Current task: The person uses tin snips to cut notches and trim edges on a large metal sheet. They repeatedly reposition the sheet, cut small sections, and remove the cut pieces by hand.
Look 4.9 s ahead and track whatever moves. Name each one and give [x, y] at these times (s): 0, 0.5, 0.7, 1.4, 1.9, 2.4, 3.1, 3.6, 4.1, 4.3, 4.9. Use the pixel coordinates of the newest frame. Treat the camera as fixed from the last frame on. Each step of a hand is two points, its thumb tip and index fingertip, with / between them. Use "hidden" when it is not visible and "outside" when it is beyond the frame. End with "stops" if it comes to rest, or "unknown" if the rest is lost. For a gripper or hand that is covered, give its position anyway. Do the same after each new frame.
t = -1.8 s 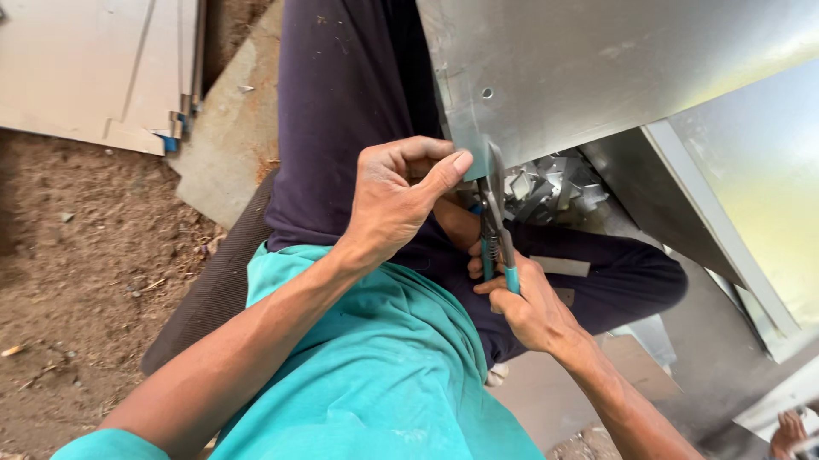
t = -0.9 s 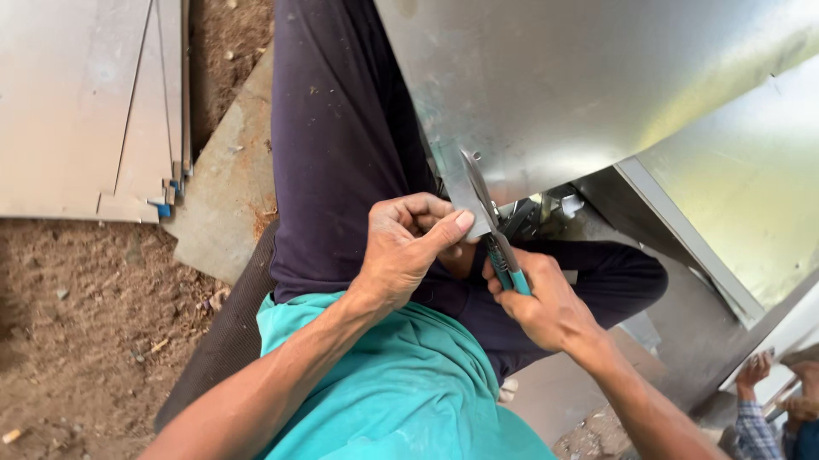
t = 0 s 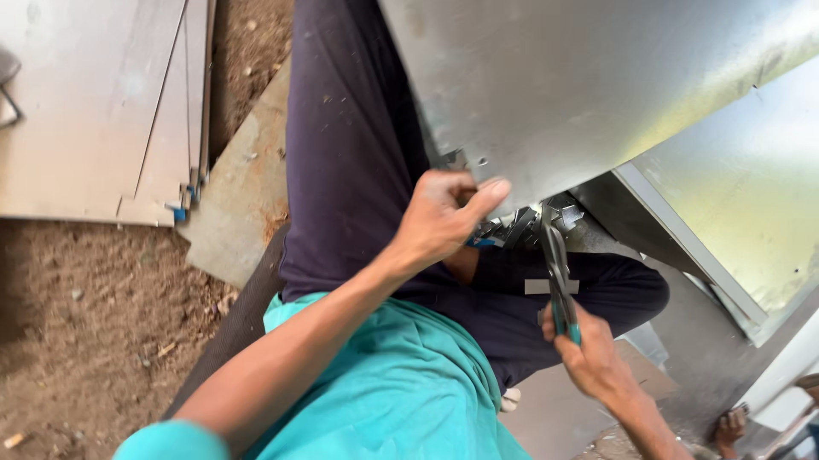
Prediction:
teal-handled tin snips: [557, 275] [520, 199] [517, 187] [635, 301] [636, 300] [635, 291] [589, 267] [550, 236] [537, 173] [537, 162] [481, 173]
large shiny metal sheet: [576, 77] [582, 53] [567, 47] [625, 108] [681, 156] [686, 162] [634, 109] [561, 83] [514, 54] [501, 44] [483, 46]
left hand: [517, 200]/[516, 188] [442, 140]/[452, 131] [433, 129]/[445, 116] [644, 235]/[626, 240] [688, 252]/[678, 240] [689, 250]/[682, 240] [612, 207]/[603, 192] [484, 145]/[476, 133] [467, 112]/[475, 107] [459, 108]/[470, 104] [462, 99]/[458, 92]
right hand: [561, 340]/[548, 321] [546, 263]/[520, 237] [546, 242]/[526, 226] [602, 361]/[580, 319] [610, 332]/[597, 294] [610, 326]/[598, 297] [592, 306]/[584, 298] [554, 303]/[535, 276] [553, 236]/[534, 217] [562, 227]/[547, 211] [462, 250]/[453, 232]

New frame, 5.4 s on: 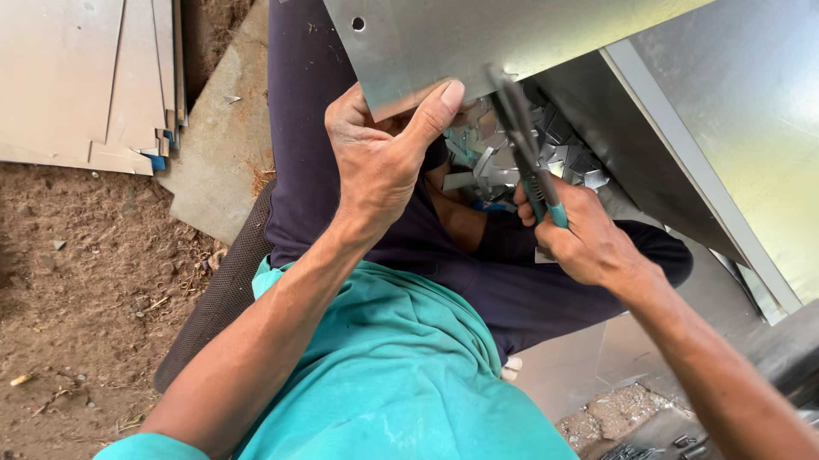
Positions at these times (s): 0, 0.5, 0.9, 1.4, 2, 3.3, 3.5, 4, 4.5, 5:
teal-handled tin snips: [527, 153] [537, 158] [480, 178] [528, 189] [520, 210] hidden hidden hidden hidden hidden
large shiny metal sheet: [493, 38] [503, 52] [468, 56] [512, 53] [544, 47] outside outside outside outside outside
left hand: [453, 99]/[453, 89] [459, 104]/[459, 96] [463, 107]/[460, 100] [427, 99]/[426, 99] [392, 19]/[397, 38] [659, 111]/[653, 144] [701, 174]/[690, 188] outside outside outside
right hand: [547, 228]/[529, 205] [552, 231]/[535, 218] [464, 264]/[452, 234] [502, 254]/[484, 223] [501, 265]/[496, 254] outside/[802, 274] outside outside outside outside

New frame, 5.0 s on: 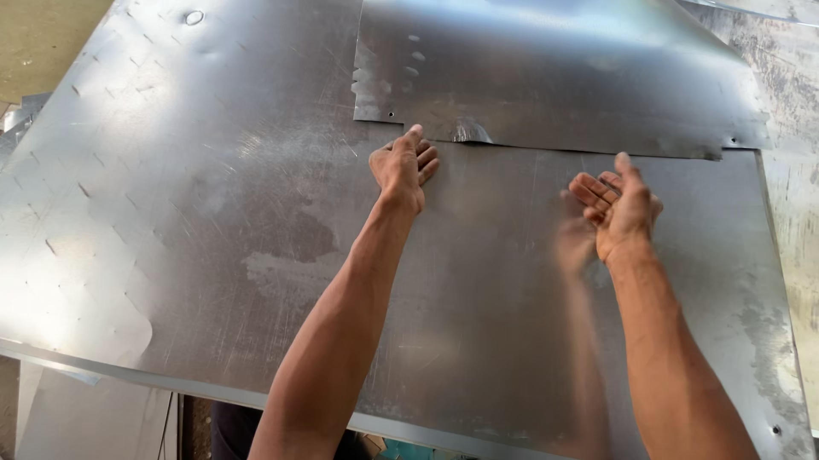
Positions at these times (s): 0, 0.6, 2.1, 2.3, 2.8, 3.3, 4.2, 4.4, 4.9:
large shiny metal sheet: [557, 70] [515, 57] hidden hidden hidden hidden hidden hidden hidden
large scuffed grey metal sheet: [793, 153] [793, 153] [793, 153] [793, 153] [793, 153] [793, 153] [793, 153] [745, 321] outside
left hand: [422, 126]/[427, 137] [438, 115]/[440, 132] [603, 263]/[607, 263] [711, 343]/[707, 340] [812, 443]/[810, 447] outside outside outside [804, 250]/[739, 251]
right hand: [619, 165]/[603, 182] [585, 148]/[566, 156] [549, 174]/[555, 155] [527, 225]/[531, 204] [514, 269]/[515, 244] [511, 273]/[513, 251] [726, 336]/[713, 331] [700, 323]/[689, 326] outside

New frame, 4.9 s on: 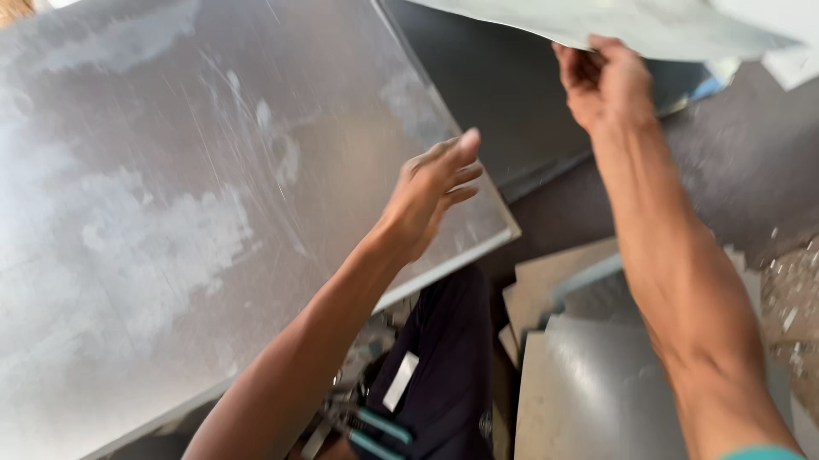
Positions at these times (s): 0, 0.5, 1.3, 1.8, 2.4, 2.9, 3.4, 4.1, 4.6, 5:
large scuffed grey metal sheet: [614, 23] [326, 136] [373, 206] [187, 268] [131, 352] [164, 343] [186, 339] [299, 235] [268, 273] [268, 273]
small dark notched metal template: hidden hidden hidden hidden hidden hidden hidden hidden [442, 344] [490, 271]
left hand: [470, 138]/[461, 139] [490, 134]/[494, 146] [392, 326]/[395, 358] [246, 381]/[248, 378] [370, 296]/[388, 248] [329, 328]/[365, 277] [322, 303]/[367, 254] [353, 329]/[388, 268] [362, 340]/[385, 268] [374, 300]/[415, 260]
right hand: [598, 37]/[582, 36] [700, 326]/[679, 320] [641, 422]/[635, 426] [537, 245]/[541, 243] [386, 362]/[371, 354] [346, 345]/[345, 311] [368, 342]/[367, 325] [350, 321]/[348, 290] [445, 351]/[434, 337] [491, 285]/[495, 266]

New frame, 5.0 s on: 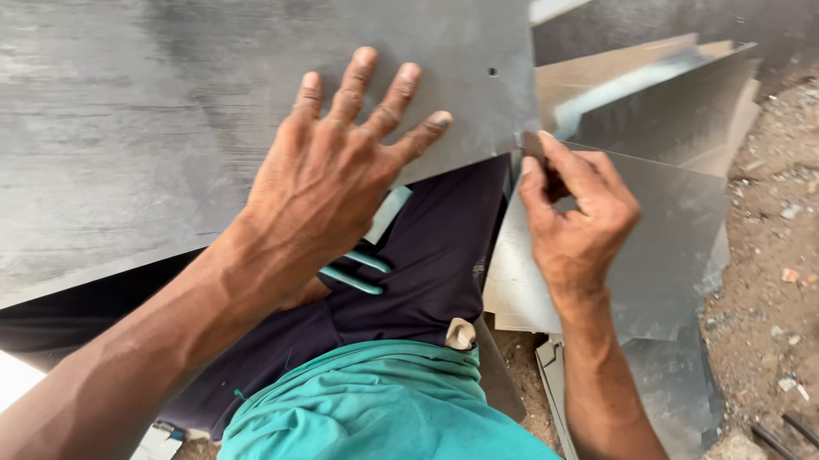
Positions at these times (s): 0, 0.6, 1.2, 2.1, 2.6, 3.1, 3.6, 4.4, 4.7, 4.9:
teal-handled tin snips: [352, 268] [352, 268] [352, 268] [422, 296] [463, 298] [376, 326] [383, 316] [420, 241] [421, 237] [414, 231]
large scuffed grey metal sheet: [230, 109] [230, 109] [230, 109] [126, 317] [56, 412] [75, 409] [81, 402] [185, 173] [195, 159] [184, 159]
small dark notched metal template: [531, 147] [560, 165] [522, 189] [479, 214] stops
left hand: [370, 169]/[436, 119] [371, 166]/[433, 117] [368, 170]/[430, 111] [144, 374]/[146, 369] [245, 409]/[256, 385] [250, 398]/[261, 387] [208, 404]/[208, 383] [343, 193]/[353, 183] [348, 197]/[351, 188] [347, 210]/[350, 198]
right hand: [531, 167]/[545, 142] [576, 170]/[550, 141] [508, 149]/[511, 128] [427, 315]/[424, 288] [490, 339]/[478, 335] [432, 383]/[412, 353] [433, 347]/[438, 347] [417, 328]/[400, 283] [411, 309]/[400, 297] [404, 308]/[392, 289]

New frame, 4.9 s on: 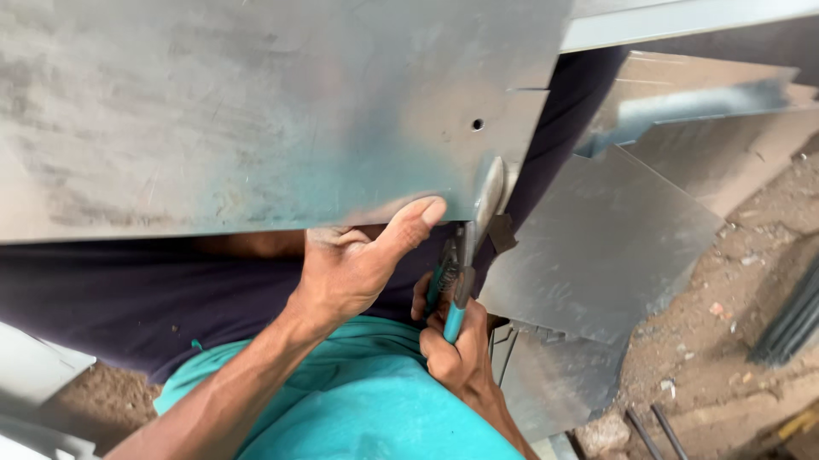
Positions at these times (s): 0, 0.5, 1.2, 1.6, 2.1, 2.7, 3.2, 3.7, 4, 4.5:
teal-handled tin snips: [466, 253] [468, 254] [529, 324] [610, 312] [624, 267] [599, 245] [410, 337] [335, 324] [316, 339] [377, 349]
large scuffed grey metal sheet: [275, 115] [251, 120] [262, 74] [261, 86] [358, 43] [353, 67] [138, 201] [110, 240] [140, 225] [156, 224]
curled metal offcut strip: hidden [513, 160] [577, 137] hidden hidden hidden [394, 243] stops
left hand: [422, 221]/[424, 203] [432, 237]/[434, 219] [487, 218]/[500, 167] [491, 245]/[517, 157] [552, 167]/[532, 153] [571, 167]/[550, 164] [222, 322]/[213, 306] [208, 346]/[186, 298] [237, 345]/[223, 286] [229, 349]/[221, 313]
right hand: [432, 339]/[418, 307] [441, 316]/[429, 305] [496, 340]/[491, 329] [517, 330]/[510, 315] [472, 315]/[456, 273] [470, 309]/[455, 286] [504, 383]/[454, 330] [432, 367]/[416, 334] [413, 368]/[400, 350] [459, 372]/[432, 347]

